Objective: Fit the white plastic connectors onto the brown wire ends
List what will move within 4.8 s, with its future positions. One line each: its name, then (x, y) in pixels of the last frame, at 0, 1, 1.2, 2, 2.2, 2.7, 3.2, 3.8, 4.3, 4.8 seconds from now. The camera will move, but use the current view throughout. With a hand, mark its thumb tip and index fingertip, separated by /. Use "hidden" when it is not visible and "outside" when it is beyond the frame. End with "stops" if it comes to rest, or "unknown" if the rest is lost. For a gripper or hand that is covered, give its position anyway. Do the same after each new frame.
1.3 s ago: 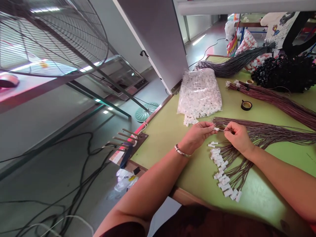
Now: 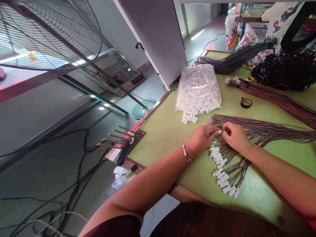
white plastic connector: (219, 132) (216, 148) (215, 146) (215, 146) (215, 146) (215, 146) (215, 146) (215, 146) hidden hidden
white plastic connector: hidden hidden hidden (196, 120) (207, 128) (215, 127) (214, 128) (217, 131) (214, 149) (213, 147)
brown wire: (223, 132) (227, 147) hidden hidden hidden hidden hidden hidden hidden hidden
brown wire: hidden hidden (220, 125) (221, 128) (221, 128) (222, 127) (221, 128) (222, 131) (225, 146) hidden
left hand: (218, 133)/(222, 133) (217, 151)/(218, 151) (208, 133)/(209, 135) (199, 122)/(197, 122) (209, 124)/(204, 124) (216, 126)/(215, 126) (217, 131)/(216, 127) (221, 134)/(218, 131) (213, 148)/(213, 148) (211, 118)/(217, 118)
right hand: (224, 132)/(223, 133) (224, 124)/(223, 127) (222, 125)/(220, 125) (222, 129)/(221, 131) (223, 130)/(223, 132) (224, 129)/(225, 132) (225, 130)/(225, 133) (223, 132)/(223, 134) (224, 127)/(222, 126) (217, 134)/(218, 130)

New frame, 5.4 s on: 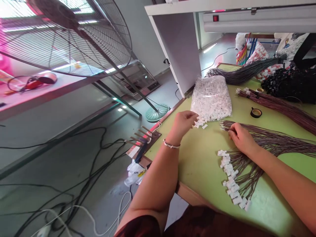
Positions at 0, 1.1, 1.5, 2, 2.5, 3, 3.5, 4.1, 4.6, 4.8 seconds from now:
white plastic connector: (197, 118) (224, 136) (223, 136) (222, 131) (225, 132) (225, 132) (226, 133) (226, 134) (221, 149) (221, 149)
left hand: (198, 116)/(199, 119) (226, 134)/(223, 135) (225, 133)/(225, 134) (223, 132)/(222, 129) (226, 134)/(223, 132) (227, 133)/(222, 136) (229, 135)/(223, 136) (229, 138)/(224, 140) unknown
right hand: (229, 132)/(229, 132) (228, 134)/(230, 136) (228, 132)/(230, 133) (231, 133)/(231, 134) (231, 135)/(230, 134) (231, 135)/(230, 135) (231, 137)/(231, 138) (230, 137)/(231, 138) (229, 132)/(230, 132) (229, 133)/(229, 135)

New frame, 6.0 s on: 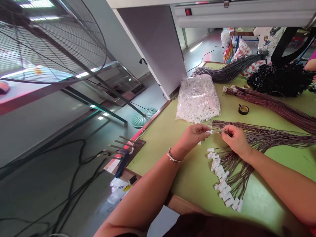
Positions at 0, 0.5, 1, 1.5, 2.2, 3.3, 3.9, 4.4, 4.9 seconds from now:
white plastic connector: (210, 132) (211, 134) (213, 135) (215, 137) (215, 135) (219, 136) (215, 157) (212, 154) (212, 154)
brown wire: (222, 132) (222, 134) (222, 135) (222, 136) (222, 135) (224, 134) (225, 153) hidden hidden
left hand: (211, 134)/(210, 132) (213, 135)/(212, 134) (212, 135)/(214, 135) (216, 137)/(216, 137) (215, 136)/(215, 137) (219, 136)/(219, 139) (216, 153)/(220, 155) (209, 139)/(213, 140) (212, 132)/(210, 130)
right hand: (222, 135)/(223, 136) (224, 136)/(223, 136) (223, 139)/(221, 138) (222, 139)/(221, 138) (221, 138)/(222, 139) (221, 136)/(225, 139) (220, 133)/(221, 130) (220, 135)/(222, 138) (223, 136)/(226, 139)

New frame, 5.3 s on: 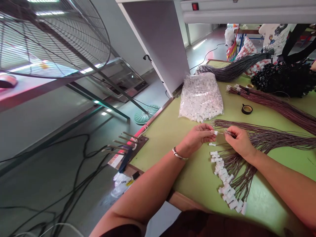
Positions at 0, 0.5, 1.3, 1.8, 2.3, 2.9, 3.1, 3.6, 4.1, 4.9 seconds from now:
white plastic connector: (215, 133) (219, 136) (219, 137) (220, 138) (219, 150) (212, 149) stops
white plastic connector: hidden hidden hidden hidden hidden (209, 132) (207, 128) (213, 131) (213, 132) (220, 137)
brown wire: (226, 133) (226, 136) (225, 137) (225, 139) (229, 146) hidden hidden hidden hidden hidden
brown wire: hidden hidden hidden hidden (227, 127) (223, 130) (223, 131) (224, 131) (224, 132) (225, 138)
left hand: (216, 133)/(213, 131) (222, 137)/(219, 136) (222, 139)/(219, 139) (222, 140)/(219, 140) (222, 152)/(221, 151) (211, 132)/(214, 134) (209, 130)/(212, 130) (214, 132)/(214, 129) (215, 134)/(215, 128) (219, 139)/(220, 138)
right hand: (227, 136)/(228, 138) (226, 139)/(225, 140) (225, 140)/(227, 142) (225, 141)/(228, 143) (224, 133)/(226, 135) (223, 134)/(222, 133) (224, 135)/(225, 136) (224, 134)/(225, 138) (225, 135)/(224, 137) (224, 140)/(224, 142)

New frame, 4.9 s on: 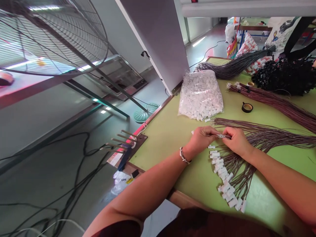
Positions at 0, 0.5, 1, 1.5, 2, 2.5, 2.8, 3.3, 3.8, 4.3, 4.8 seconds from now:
white plastic connector: (220, 136) (218, 155) hidden hidden hidden hidden hidden hidden hidden hidden hidden
white plastic connector: hidden hidden (207, 130) (210, 124) (216, 130) (219, 134) (218, 133) (221, 136) (213, 145) (213, 145) hidden
white plastic connector: hidden hidden hidden hidden hidden hidden hidden hidden (198, 130) (207, 127) (210, 129)
brown wire: (225, 136) (229, 151) hidden hidden hidden hidden hidden hidden hidden hidden hidden
brown wire: hidden (227, 126) (222, 129) (224, 128) (225, 129) (225, 133) (225, 132) (225, 135) hidden hidden hidden
left hand: (219, 137)/(220, 137) (220, 152)/(222, 153) (207, 130)/(209, 132) (210, 126)/(212, 122) (217, 130)/(217, 126) (222, 136)/(219, 135) (221, 135)/(219, 133) (222, 137)/(220, 137) (206, 135)/(209, 135) (209, 129)/(210, 130) (214, 128)/(213, 129)
right hand: (224, 138)/(224, 140) (224, 131)/(225, 133) (223, 133)/(223, 132) (224, 131)/(226, 133) (225, 132)/(228, 135) (224, 135)/(225, 137) (226, 135)/(226, 137) (225, 137)/(225, 138) (223, 130)/(223, 128) (226, 134)/(226, 134) (226, 134)/(228, 135)

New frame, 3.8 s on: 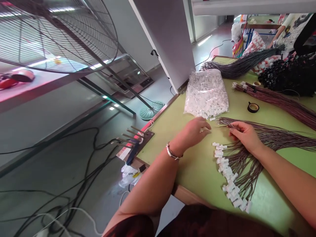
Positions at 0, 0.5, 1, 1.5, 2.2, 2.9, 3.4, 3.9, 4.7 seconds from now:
white plastic connector: (204, 129) (213, 126) (216, 129) (218, 130) (222, 132) (225, 134) (225, 132) (222, 134) (224, 137)
brown wire: (230, 126) (230, 130) (230, 130) (229, 131) (227, 133) (230, 134) (231, 133) (227, 135) (232, 138)
left hand: (212, 134)/(215, 135) (215, 128)/(216, 129) (220, 127)/(218, 128) (221, 127)/(219, 130) (224, 129)/(221, 134) (228, 134)/(226, 135) (230, 134)/(227, 133) (226, 134)/(224, 134) (227, 143)/(228, 142)
right hand: (229, 130)/(229, 127) (231, 133)/(232, 134) (232, 134)/(233, 135) (232, 134)/(234, 136) (229, 135)/(227, 132) (232, 137)/(230, 135) (230, 136)/(228, 135) (231, 137)/(228, 137) (230, 132)/(231, 134)

